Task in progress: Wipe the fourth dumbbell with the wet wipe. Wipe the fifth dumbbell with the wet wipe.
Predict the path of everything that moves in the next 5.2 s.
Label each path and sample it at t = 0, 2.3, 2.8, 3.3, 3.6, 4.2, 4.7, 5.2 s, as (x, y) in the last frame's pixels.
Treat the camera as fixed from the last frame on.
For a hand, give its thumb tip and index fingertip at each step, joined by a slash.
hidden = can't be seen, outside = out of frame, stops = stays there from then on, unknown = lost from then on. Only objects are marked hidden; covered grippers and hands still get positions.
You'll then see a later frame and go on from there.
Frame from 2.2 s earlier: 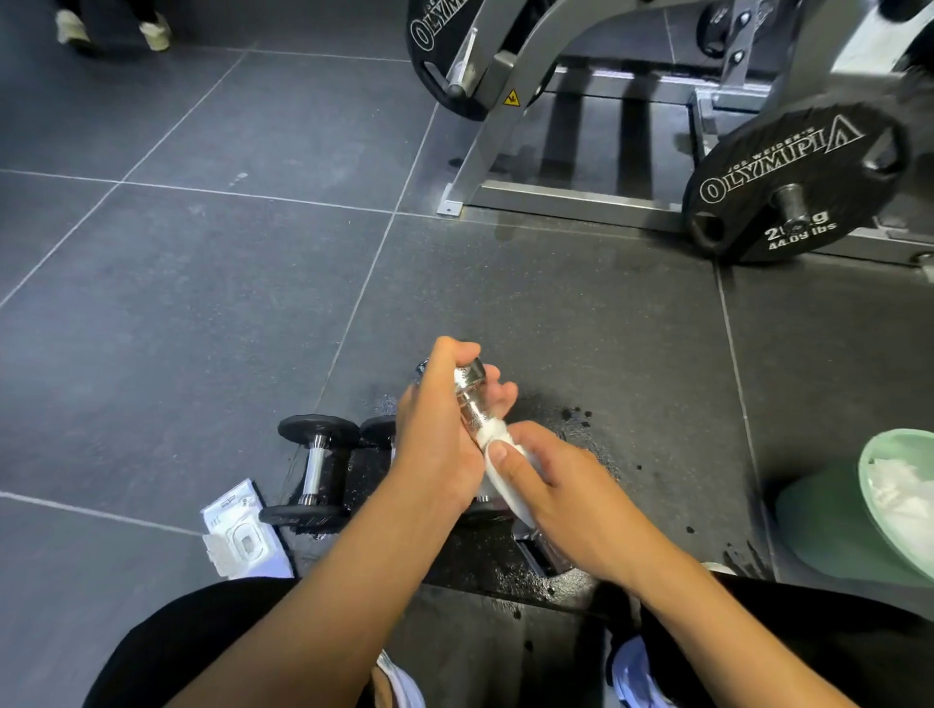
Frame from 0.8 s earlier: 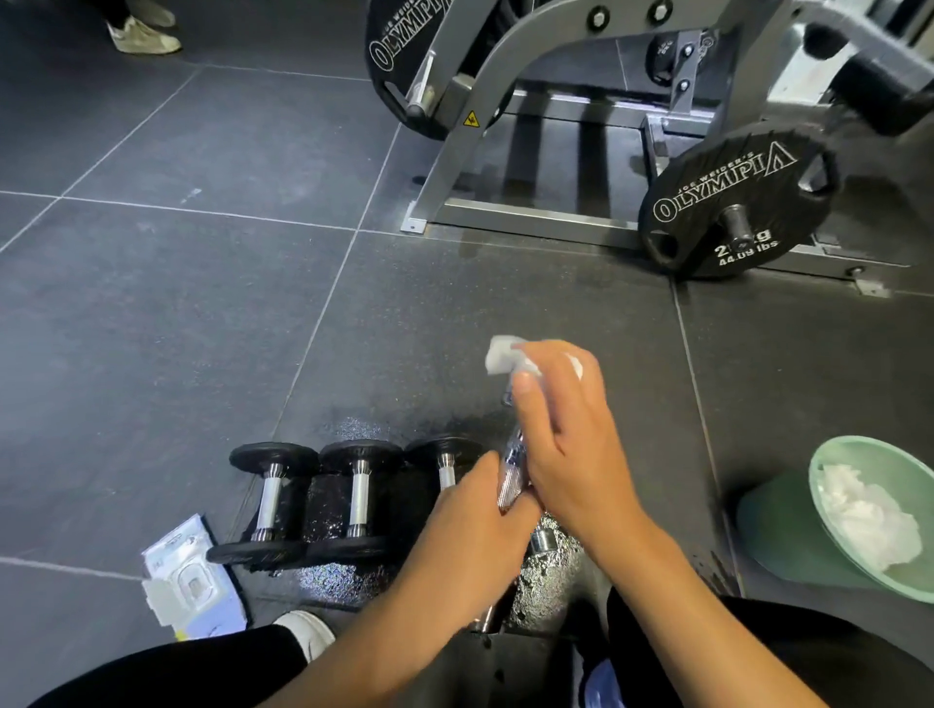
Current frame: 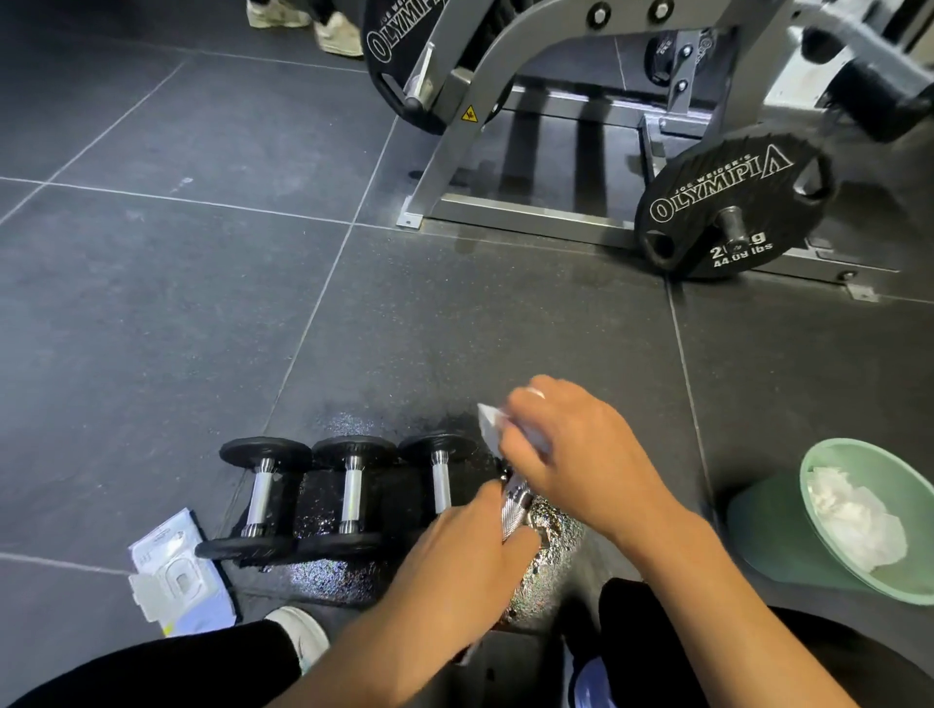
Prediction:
small chrome dumbbell: (511, 511) (492, 498) stops
larger chrome dumbbell: hidden (538, 501) (574, 517) (523, 507) (517, 523) (529, 539) (494, 488) (465, 468)
white wet wipe: (504, 426) (698, 490) (623, 405) (541, 413) (508, 384) (516, 413) (498, 378) (461, 450)
left hand: (530, 524)/(511, 530) (543, 496)/(533, 489) (607, 464)/(598, 465) (525, 475)/(560, 464) (519, 466)/(560, 464) (517, 483)/(549, 515) (484, 429)/(530, 471) (437, 387)/(498, 415)
right hand: (508, 421)/(518, 434) (682, 488)/(698, 507) (655, 392)/(609, 386) (577, 377)/(509, 402) (494, 417)/(479, 379) (535, 394)/(534, 419) (518, 411)/(507, 353) (508, 505)/(458, 472)

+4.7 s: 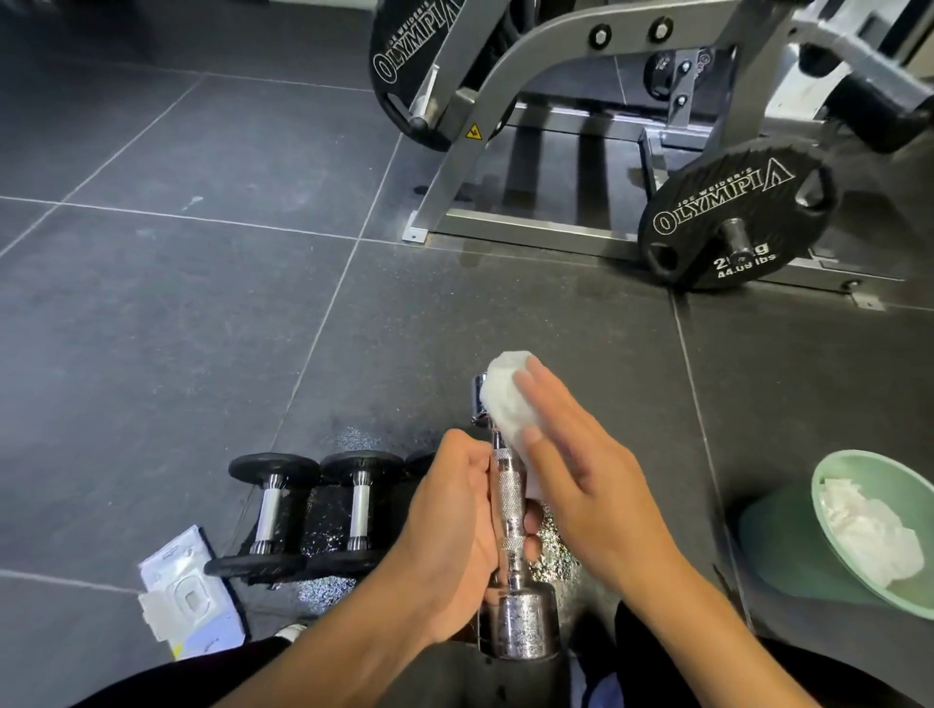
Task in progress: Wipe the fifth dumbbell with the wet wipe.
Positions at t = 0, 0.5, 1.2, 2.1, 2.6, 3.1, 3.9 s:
larger chrome dumbbell: (509, 508) (481, 488) (490, 482) (478, 477) (453, 454) (441, 448) (424, 434)
white wet wipe: (511, 397) (476, 469) (532, 422) (470, 509) (516, 487) (523, 474) (498, 467)
left hand: (498, 448)/(544, 490) (451, 406)/(511, 433) (486, 402)/(542, 419) (474, 407)/(500, 432) (463, 416)/(453, 420) (452, 412)/(436, 413) (434, 400)/(418, 403)
right hand: (532, 430)/(520, 373) (523, 524)/(473, 491) (547, 433)/(511, 417) (531, 533)/(468, 536) (538, 518)/(515, 499) (538, 478)/(516, 466) (494, 534)/(497, 476)

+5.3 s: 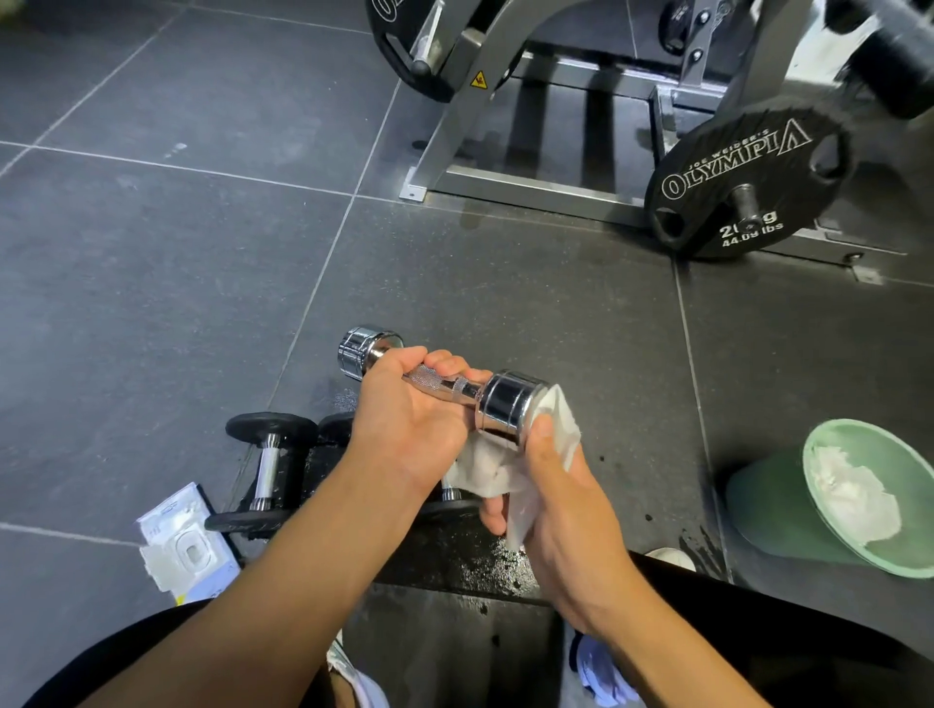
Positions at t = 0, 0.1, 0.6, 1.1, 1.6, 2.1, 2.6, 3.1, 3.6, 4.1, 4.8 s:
larger chrome dumbbell: (441, 384) (438, 384) (437, 383) (453, 389) (472, 398) (508, 420) (498, 402) (526, 393) (505, 405) (489, 397) (479, 395)
white wet wipe: (522, 464) (536, 452) (522, 462) (535, 415) (479, 410) (515, 410) (507, 391) (526, 390) (521, 402) (501, 389) (475, 368)
left hand: (439, 347)/(425, 355) (439, 348)/(426, 358) (442, 347)/(425, 356) (464, 354)/(448, 358) (475, 333)/(510, 353) (520, 415)/(523, 367) (480, 397)/(504, 357) (501, 374)/(479, 361) (521, 358)/(528, 373) (512, 350)/(505, 368) (505, 326)/(486, 346)
right hand: (537, 409)/(480, 414) (531, 409)/(498, 404) (538, 410)/(489, 408) (496, 419)/(519, 393) (444, 426)/(464, 336) (538, 376)/(553, 357) (484, 498)/(481, 492) (515, 485)/(516, 470) (496, 504)/(508, 502) (477, 479)/(508, 478) (479, 494)/(471, 473)

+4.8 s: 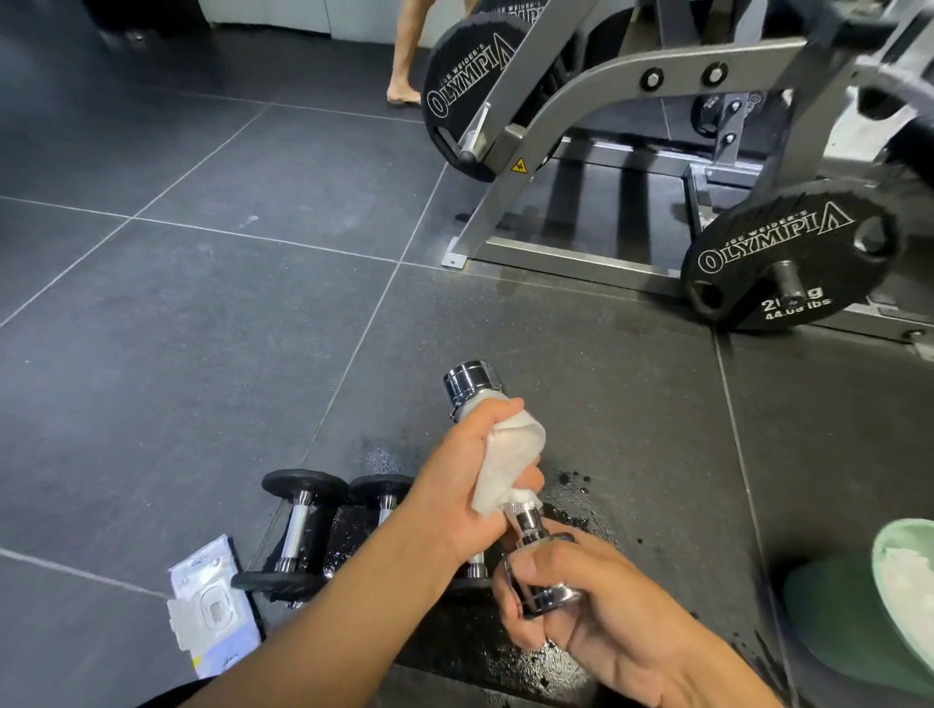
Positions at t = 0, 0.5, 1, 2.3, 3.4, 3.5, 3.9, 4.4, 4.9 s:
larger chrome dumbbell: (508, 482) (536, 467) (518, 463) (512, 492) (518, 477) (522, 478) (501, 486) (509, 477) (533, 484)
white wet wipe: (505, 453) (548, 473) (515, 423) (487, 395) (527, 473) (518, 466) (514, 469) (516, 460) (541, 495)
left hand: (536, 411)/(517, 430) (547, 454)/(558, 457) (441, 370)/(510, 388) (498, 395)/(503, 395) (531, 457)/(545, 454) (504, 464)/(533, 455) (498, 425)/(513, 438) (515, 415)/(527, 433) (554, 462)/(563, 448)
right hand: (504, 593)/(497, 564) (512, 542)/(575, 502) (512, 576)/(544, 528) (512, 607)/(519, 565) (519, 565)/(531, 516) (521, 568)/(537, 535) (501, 584)/(525, 552) (508, 575)/(534, 538) (521, 584)/(558, 526)

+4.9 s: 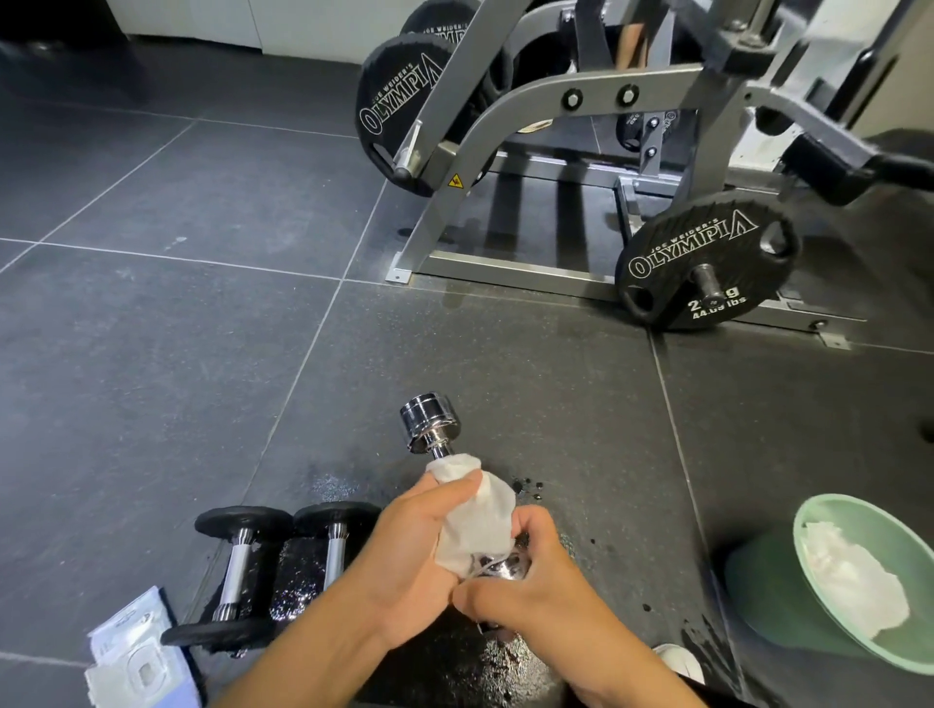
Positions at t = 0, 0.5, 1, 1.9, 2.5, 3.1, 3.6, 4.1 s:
larger chrome dumbbell: (466, 504) (454, 498) (465, 500) (416, 542) (421, 513) (407, 532) (444, 489) (444, 505)
white wet wipe: (474, 514) (455, 486) (470, 507) (370, 435) (389, 467) (413, 473) (431, 478) (436, 476)
left hand: (485, 479)/(495, 463) (447, 440)/(468, 440) (440, 474)/(455, 468) (361, 390)/(382, 406) (399, 436)/(444, 438) unknown
right hand: (454, 609)/(494, 543) (445, 614)/(477, 538) (462, 582)/(511, 522) (437, 672)/(397, 579) (437, 648)/(461, 547) (440, 690)/(421, 575) (414, 608)/(483, 536) (455, 611)/(428, 536)

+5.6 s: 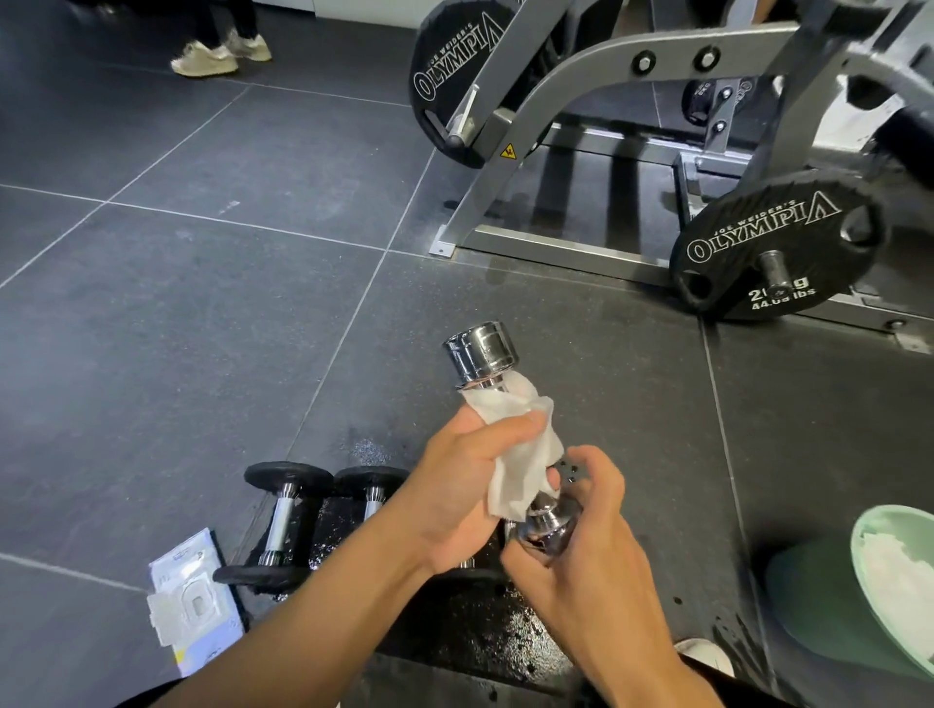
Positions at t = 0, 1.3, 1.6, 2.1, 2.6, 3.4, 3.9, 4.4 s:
larger chrome dumbbell: (515, 442) (511, 445) (505, 451) (526, 445) (524, 447) (479, 474) (494, 467) (502, 492)
white wet wipe: (520, 448) (523, 451) (507, 437) (517, 437) (479, 426) (432, 389) (442, 385) (460, 406)
left hand: (552, 416)/(554, 398) (540, 415)/(538, 382) (509, 383)/(526, 387) (492, 397)/(548, 392) (438, 387)/(488, 382) (408, 344)/(467, 322) (433, 345)/(475, 334) (456, 355)/(515, 358)
right hand: (502, 553)/(555, 452) (503, 565)/(541, 452) (494, 593)/(514, 484) (525, 554)/(554, 443) (530, 558)/(570, 462) (525, 559)/(466, 522) (494, 593)/(516, 492) (537, 650)/(506, 526)

